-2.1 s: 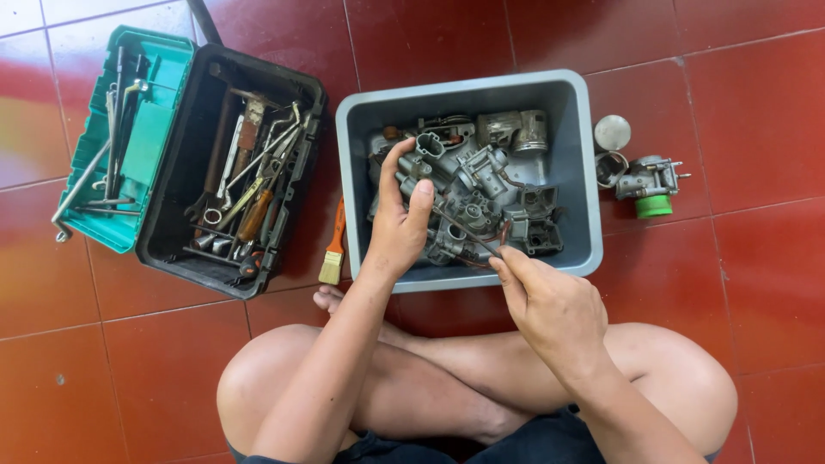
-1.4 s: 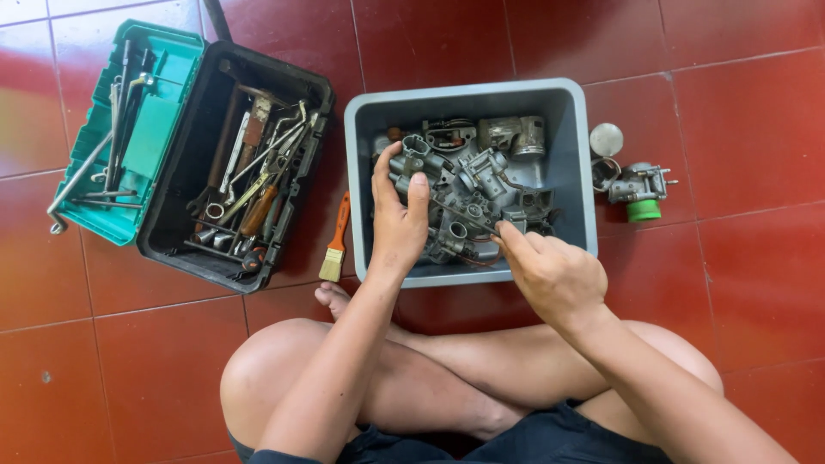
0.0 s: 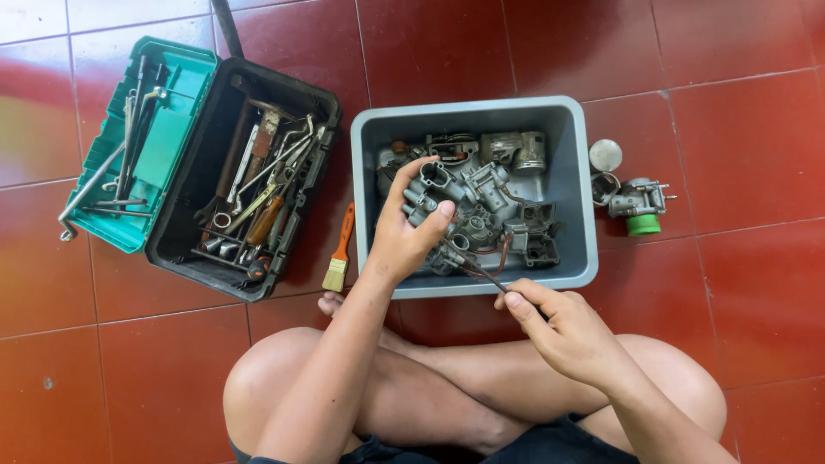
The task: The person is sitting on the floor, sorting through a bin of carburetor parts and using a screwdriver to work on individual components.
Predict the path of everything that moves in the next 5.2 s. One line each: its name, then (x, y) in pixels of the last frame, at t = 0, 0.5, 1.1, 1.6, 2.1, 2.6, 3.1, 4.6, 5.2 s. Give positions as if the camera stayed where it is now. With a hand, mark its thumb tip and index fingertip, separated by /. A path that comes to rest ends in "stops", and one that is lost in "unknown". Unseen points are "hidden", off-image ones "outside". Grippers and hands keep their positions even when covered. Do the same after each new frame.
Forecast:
grey metal carburetor body: (436, 195) (446, 203) (432, 191) (434, 192) (431, 193) (434, 194) (423, 191) (465, 231) (468, 243)
dark-handled screwdriver: (503, 290) (503, 284) (493, 291) (501, 283) (506, 277) (504, 282) (501, 271) hidden hidden
left hand: (446, 213)/(434, 163) (457, 220)/(448, 169) (445, 207)/(439, 164) (451, 209)/(436, 165) (455, 203)/(431, 164) (455, 200)/(436, 161) (449, 202)/(425, 166) (478, 238)/(471, 202) (236, 208)/(235, 197)
right hand: (512, 301)/(501, 312) (516, 289)/(505, 313) (505, 299)/(493, 321) (511, 297)/(508, 313) (517, 286)/(517, 304) (511, 288)/(510, 318) (516, 283)/(527, 299) (448, 278)/(480, 196) (446, 269)/(490, 206)

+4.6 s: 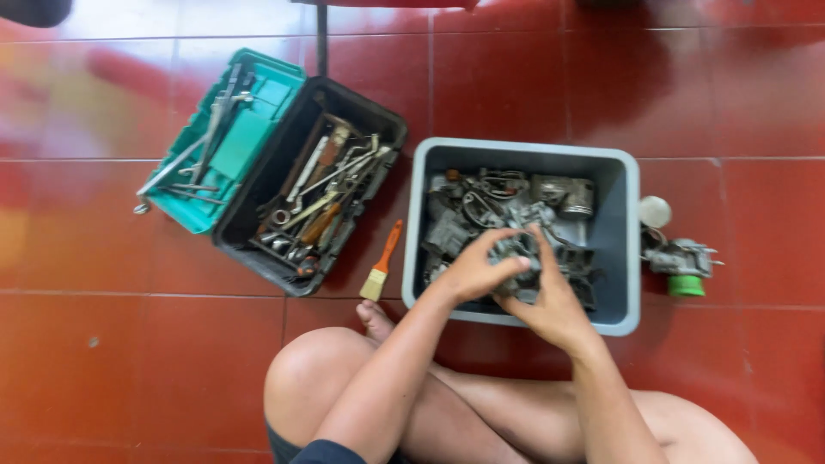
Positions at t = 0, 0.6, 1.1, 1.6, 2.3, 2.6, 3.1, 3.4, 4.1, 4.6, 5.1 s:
grey metal carburetor body: (513, 255) (514, 266) (513, 277) (507, 273) (494, 267) (498, 268) (496, 266) (494, 270) (473, 286) stops
silver offset ring wrench: (322, 202) (322, 202) (322, 202) (322, 202) (322, 202) (322, 202) (296, 181) (174, 109) (180, 208) (151, 188) (151, 188)
amber-handled screwdriver: (326, 217) (326, 217) (326, 217) (326, 217) (326, 217) (326, 217) (326, 217) (326, 217) (326, 217) (290, 196) (252, 175)
left hand: (527, 262)/(519, 231) (301, 207)/(301, 198) (297, 207)/(303, 195) (299, 196)/(301, 187) (387, 223)/(386, 205) (400, 203)/(402, 197) (289, 191)/(294, 180) (195, 111)/(199, 116) (252, 177)/(242, 158) (343, 209)/(336, 196) (318, 202)/(312, 194)
right hand: (493, 297)/(531, 225) (491, 289)/(540, 235) (491, 299)/(538, 247) (485, 297)/(532, 244) (470, 296)/(515, 240) (474, 289)/(525, 238) (469, 291)/(520, 239) (468, 294)/(518, 241) (454, 315)/(493, 254) stops

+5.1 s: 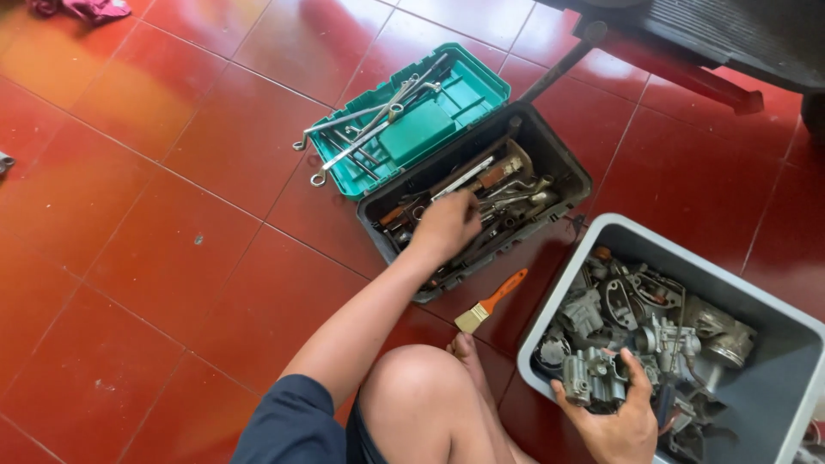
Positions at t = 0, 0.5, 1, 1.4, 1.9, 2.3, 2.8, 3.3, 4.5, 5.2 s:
grey metal carburetor body: (594, 376) (591, 372) (589, 370) (587, 370) (592, 366) (589, 364) (599, 360) (620, 372) (755, 417) (794, 391)
amber-handled screwdriver: (425, 159) (405, 130) (386, 133) stops
dark rusty metal rod: hidden hidden hidden (462, 216) (453, 134) (414, 115) (400, 140) stops
folding hex key multi-tool: hidden hidden hidden (482, 218) (482, 218) (482, 218) (483, 216) (483, 213) (725, 373) (685, 322)
left hand: (475, 219)/(472, 208) (398, 139)/(402, 126) (442, 185)/(443, 175) (461, 235)/(462, 214) (445, 161)/(453, 136) (412, 125)/(419, 114) (493, 227)/(488, 198) (470, 214)/(479, 205) (686, 361)/(718, 351) (649, 312)/(674, 299)
right hand: (560, 391)/(634, 356) (559, 393)/(633, 357) (563, 393)/(637, 359) (563, 392)/(637, 358) (562, 391)/(636, 357) (560, 394)/(634, 359) (557, 391)/(629, 354) (548, 386)/(620, 351) (615, 389)/(669, 371) (652, 380)/(700, 328)

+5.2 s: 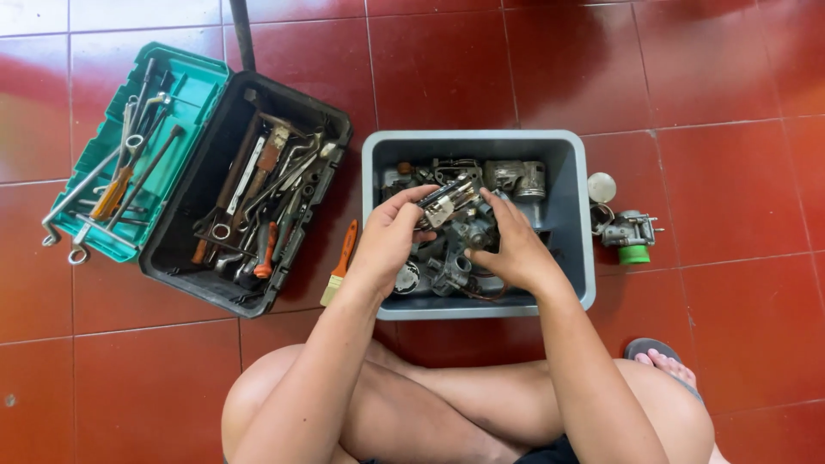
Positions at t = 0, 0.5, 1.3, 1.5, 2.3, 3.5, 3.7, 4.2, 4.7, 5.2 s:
grey metal carburetor body: (474, 235) (467, 200) stops
folding hex key multi-tool: (447, 202) (458, 204) (488, 227) (483, 220) (482, 225) (473, 237) (471, 234) (479, 254) (486, 253) (475, 235)
left hand: (416, 211)/(434, 187) (430, 218)/(444, 191) (474, 239)/(481, 211) (445, 218)/(458, 189) (443, 210)/(452, 179) (452, 242)/(446, 230) (449, 238)/(442, 226) (456, 222)/(473, 239) (476, 267)/(478, 233) (479, 243)/(466, 217)
right hand: (468, 256)/(483, 191) (455, 246)/(474, 209) (493, 245)/(496, 212) (535, 233)/(513, 211) (502, 243)/(502, 220) (483, 254)/(480, 234) (480, 254)/(478, 231) (499, 255)/(492, 236) (496, 248)/(491, 234) (488, 237)/(484, 224)

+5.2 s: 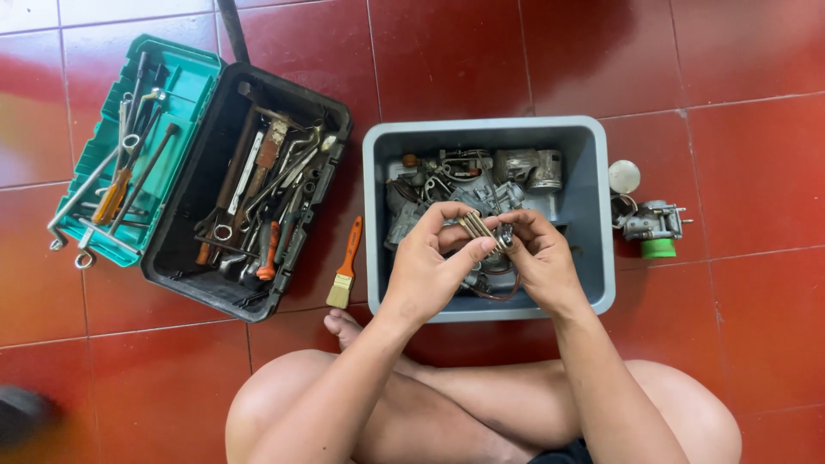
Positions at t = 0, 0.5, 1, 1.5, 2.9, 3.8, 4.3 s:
grey metal carburetor body: (474, 197) (474, 197) (474, 197) (474, 197) (474, 197) (501, 226) (444, 205)
folding hex key multi-tool: (487, 233) (499, 236) (488, 238) (494, 257) (495, 241) (523, 233) (514, 211)
left hand: (491, 245)/(477, 216) (498, 248)/(495, 226) (485, 241)/(483, 233) (488, 241)/(489, 236) (452, 202)/(453, 194) (502, 259)/(512, 239) (443, 212)/(414, 182)
right hand: (502, 233)/(498, 218) (493, 245)/(493, 219) (486, 246)/(484, 238) (500, 227)/(493, 213) (487, 245)/(484, 248) (499, 224)/(505, 227) (506, 219)/(495, 202)

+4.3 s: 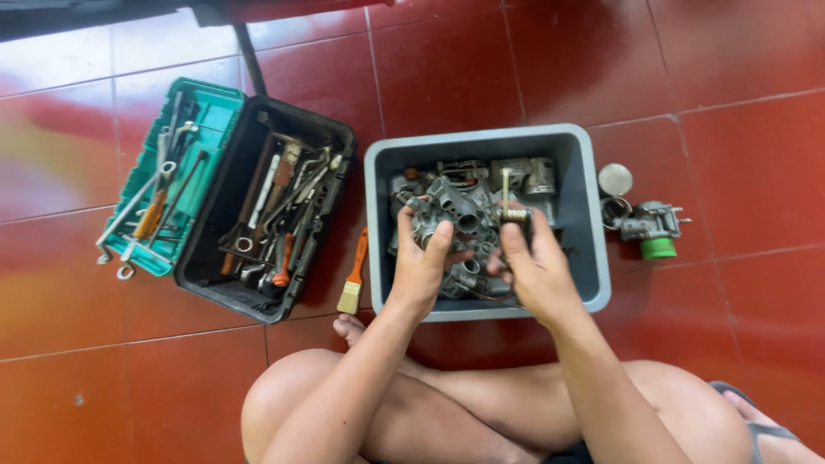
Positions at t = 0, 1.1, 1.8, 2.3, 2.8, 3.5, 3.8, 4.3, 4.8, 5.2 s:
grey metal carburetor body: (446, 214) (425, 202) (436, 209) (446, 213) (447, 210) (446, 211) (443, 213) (450, 220) (450, 222) (430, 216)
folding hex key multi-tool: (513, 219) (492, 260) (484, 268) (487, 270) (490, 271) (491, 273) (490, 274) (493, 292) (472, 277) (485, 264)
left hand: (447, 221)/(424, 197) (435, 211)/(403, 178) (447, 223)/(417, 182) (453, 231)/(426, 185) (451, 232)/(417, 183) (443, 233)/(412, 187) (439, 226)/(413, 188) (444, 237)/(421, 191) (447, 241)/(429, 193) (429, 233)/(408, 188)
right hand: (505, 225)/(496, 211) (476, 267)/(480, 248) (472, 268)/(471, 261) (474, 266)/(471, 259) (477, 268)/(473, 258) (477, 270)/(471, 260) (478, 269)/(470, 259) (483, 265)/(469, 277) (458, 277)/(459, 278) (469, 258)/(466, 254)

